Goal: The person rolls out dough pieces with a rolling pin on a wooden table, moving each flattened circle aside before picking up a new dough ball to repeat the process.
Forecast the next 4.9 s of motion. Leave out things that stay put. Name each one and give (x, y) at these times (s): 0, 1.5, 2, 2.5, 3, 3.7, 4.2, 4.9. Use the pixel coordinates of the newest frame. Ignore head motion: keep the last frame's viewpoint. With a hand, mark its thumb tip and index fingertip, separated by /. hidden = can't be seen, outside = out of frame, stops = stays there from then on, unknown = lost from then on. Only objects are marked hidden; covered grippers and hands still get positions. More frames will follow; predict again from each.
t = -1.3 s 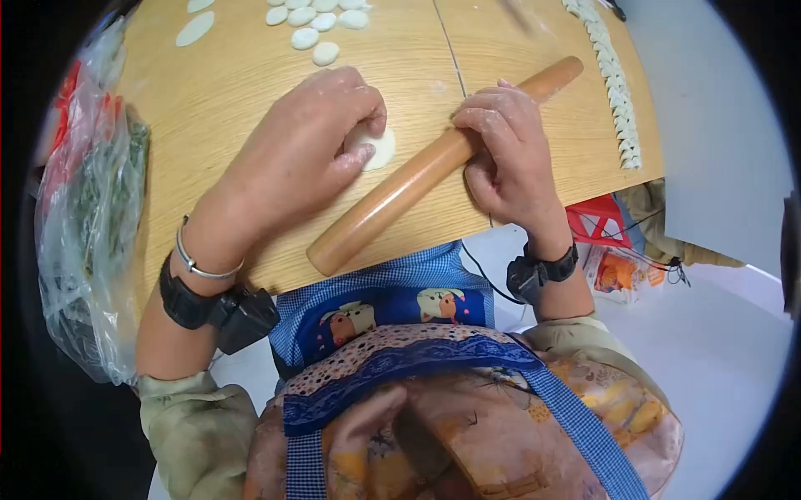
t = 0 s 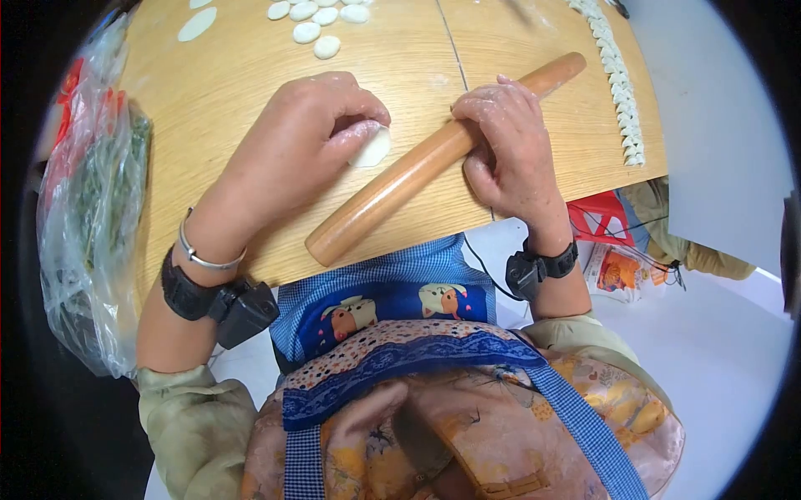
wooden rolling pin: (447, 146) (411, 165) (411, 163) (392, 138) (416, 171) (397, 150) (390, 144) (411, 167)
flat dough wrapper: (370, 146) (360, 139) (360, 144) (358, 130) (360, 145) (357, 131) (354, 129) (342, 139)
left hand: (367, 123)/(375, 116) (346, 123)/(340, 114) (350, 120)/(335, 118) (345, 120)/(330, 117) (357, 123)/(344, 115) (341, 114)/(328, 108) (334, 114)/(322, 109) (350, 120)/(342, 124)
right hand: (480, 146)/(459, 113) (410, 189)/(408, 112) (405, 189)/(405, 111) (365, 132)/(375, 69) (406, 210)/(414, 124) (381, 168)/(384, 92) (373, 157)/(375, 81) (403, 210)/(408, 120)

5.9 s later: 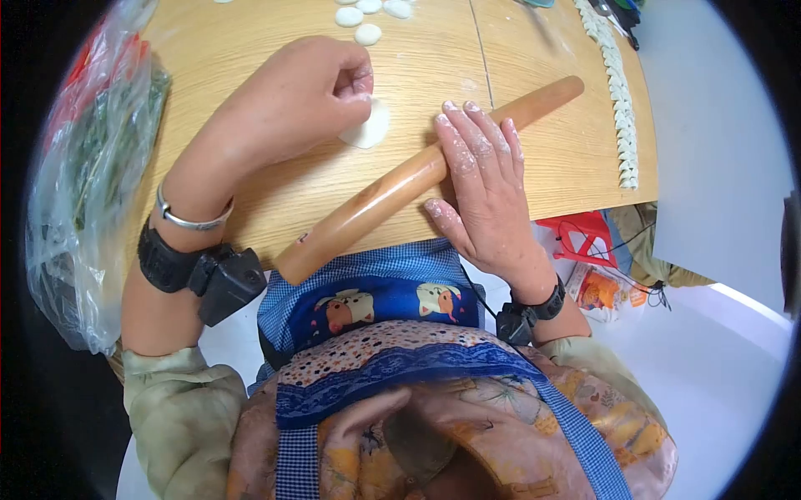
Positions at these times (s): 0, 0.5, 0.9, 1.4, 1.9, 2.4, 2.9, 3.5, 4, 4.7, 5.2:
wooden rolling pin: (432, 165) (416, 142) (417, 148) (439, 170) (440, 170) (405, 136) (434, 166) (396, 128) (436, 164) (390, 127) (439, 170)
flat dough wrapper: (365, 122) (367, 138) (368, 145) (374, 149) (376, 157) (358, 134) (366, 130) (350, 136) (373, 138) stops
left hand: (366, 98)/(350, 94) (363, 115)/(349, 119) (361, 126)/(352, 113) (361, 132)/(361, 112) (367, 137)/(370, 125) (362, 109)/(352, 100) (362, 99)/(349, 97) (354, 109)/(346, 106) (369, 118)/(354, 111) (351, 103)/(339, 102) (366, 110)/(349, 107)
right hand: (422, 201)/(439, 120) (386, 156)/(407, 79) (400, 177)/(417, 97) (424, 213)/(439, 137) (425, 213)/(439, 138) (370, 139)/(390, 67) (424, 206)/(443, 125) (359, 111)/(379, 50) (424, 199)/(439, 121) (353, 103)/(374, 47) (433, 205)/(450, 131)

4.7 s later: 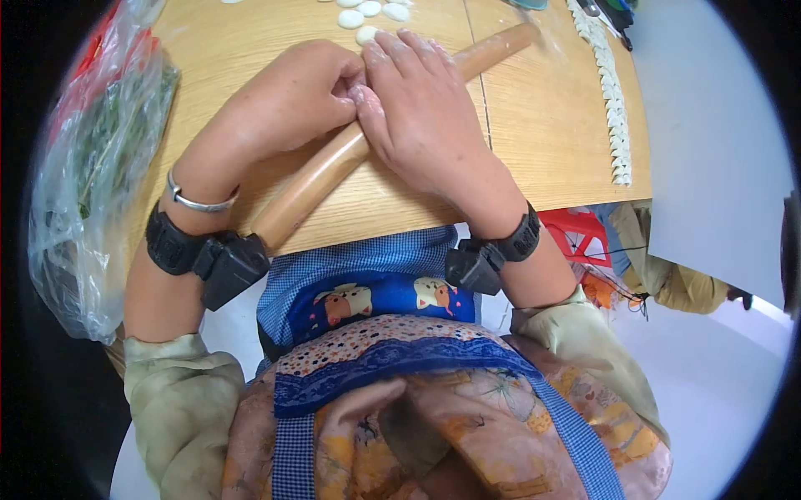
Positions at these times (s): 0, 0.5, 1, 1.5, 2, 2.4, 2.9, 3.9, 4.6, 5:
wooden rolling pin: (388, 121) (435, 162) (407, 137) (413, 144) (432, 158) (405, 134) (418, 146) (398, 117) (423, 152) (397, 118)
flat dough wrapper: (371, 129) (369, 127) (363, 130) (361, 129) (365, 137) (366, 124) (366, 122) hidden (356, 138) (355, 135)
left hand: (352, 99)/(340, 98) (366, 105)/(350, 102) (361, 107)/(344, 105) (357, 100)/(338, 97) (368, 112)/(352, 107) (357, 105)/(341, 104) (352, 96)/(335, 95) (358, 105)/(339, 106) (360, 113)/(347, 109) (357, 103)/(341, 99)
right hand: (354, 98)/(374, 47) (429, 195)/(445, 125) (383, 139)/(402, 77) (407, 158)/(421, 94) (425, 187)/(444, 116) (386, 135)/(402, 74) (416, 164)/(426, 103) (376, 87)/(389, 39) (415, 167)/(429, 104) (368, 95)/(380, 41)

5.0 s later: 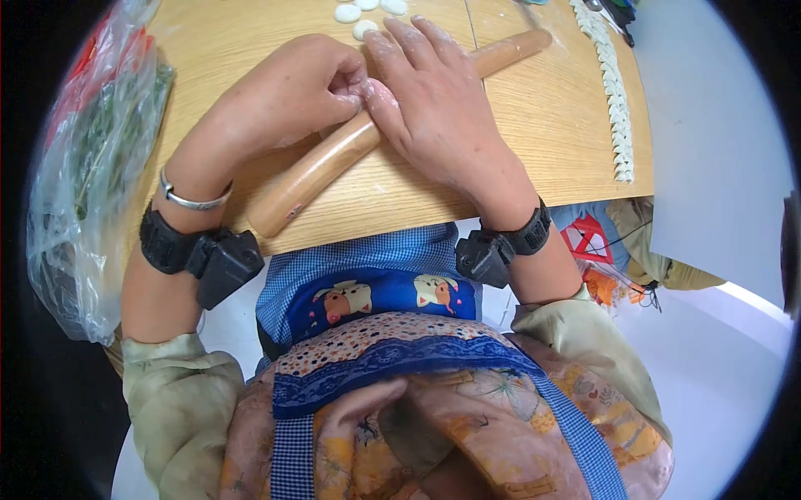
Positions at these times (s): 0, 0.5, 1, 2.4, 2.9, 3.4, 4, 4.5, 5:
wooden rolling pin: (396, 114) (432, 160) (395, 119) (399, 125) (433, 156) (399, 126) (434, 157) stops
flat dough wrapper: (352, 133) (350, 128) hidden (350, 127) (364, 131) (347, 128) (357, 137) (369, 134) (367, 134)
left hand: (355, 98)/(339, 94) (359, 99)/(345, 93) (350, 100)/(331, 95) (354, 104)/(335, 103) (366, 102)/(350, 99) (354, 104)/(333, 102) (356, 100)/(332, 100) (373, 112)/(364, 101) (368, 109)/(356, 101)
right hand: (367, 90)/(378, 36) (428, 184)/(432, 123) (366, 91)/(380, 39) (378, 103)/(398, 40) (427, 181)/(448, 106) (374, 110)/(399, 49) (429, 179)/(451, 108) unknown

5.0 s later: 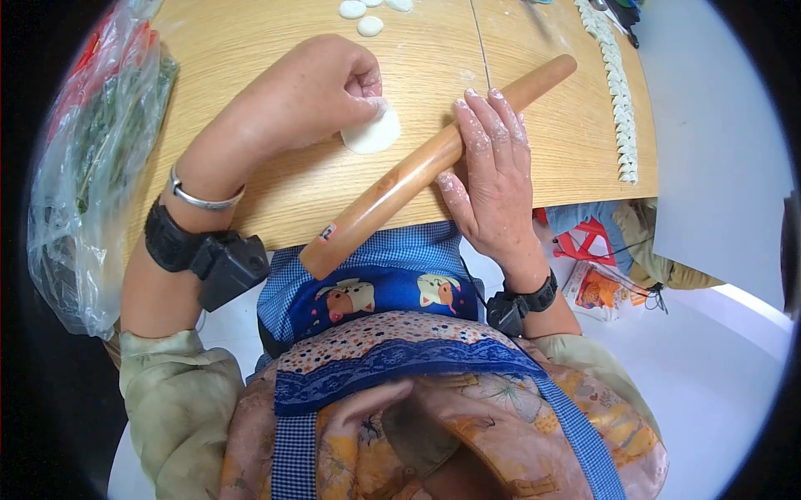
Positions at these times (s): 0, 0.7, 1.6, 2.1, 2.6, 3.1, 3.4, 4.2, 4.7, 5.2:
wooden rolling pin: (439, 152) (397, 108) (467, 136) (479, 128) (485, 128) (481, 131) (479, 132) (481, 130) (471, 129) (442, 143)
flat dough wrapper: (372, 127) hidden (353, 94) outside outside outside stops
small dough piece: hidden hidden outside outside outside outside outside outside (391, 121) (388, 143)
left hand: (373, 104)/(361, 97) (361, 84)/(341, 83) (367, 67)/(365, 70) outside outside (332, 5)/outside (368, 34)/outside outside (399, 109)/(399, 103) (392, 123)/(380, 117)
right hand: (433, 175)/(456, 103) (366, 74)/(382, 19) (441, 177)/(456, 110) (439, 179)/(457, 112) (445, 181)/(463, 115) (442, 181)/(461, 114) (441, 181)/(458, 117) (442, 178)/(459, 116) (439, 175)/(457, 114) (421, 163)/(439, 101)

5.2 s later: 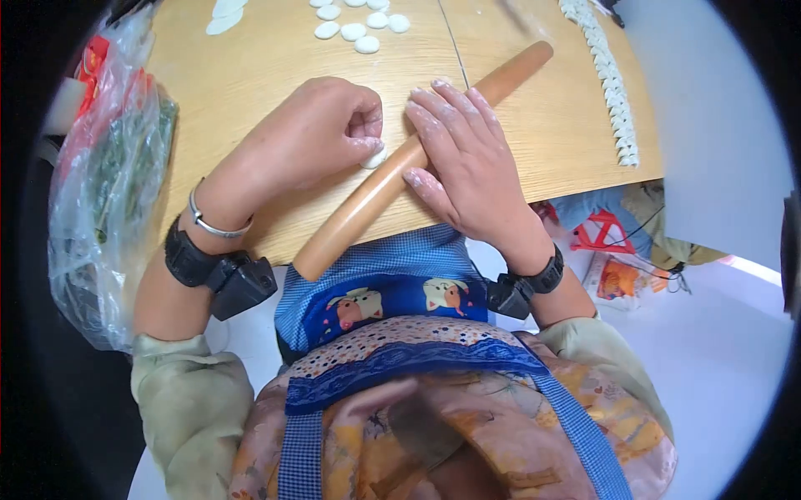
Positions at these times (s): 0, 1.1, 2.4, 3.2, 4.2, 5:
wooden rolling pin: (423, 150) (424, 161) (424, 156) (420, 155) (385, 124) (422, 158)
left hand: (374, 137)/(362, 133) (357, 147)/(361, 132) (373, 126)/(358, 129) (365, 127)/(354, 121) (354, 110)/(342, 112) (370, 124)/(354, 124)
right hand: (406, 172)/(415, 110) (420, 183)/(419, 128) (418, 174)/(430, 117) (420, 177)/(426, 114) (369, 108)/(374, 69) (416, 174)/(427, 118)

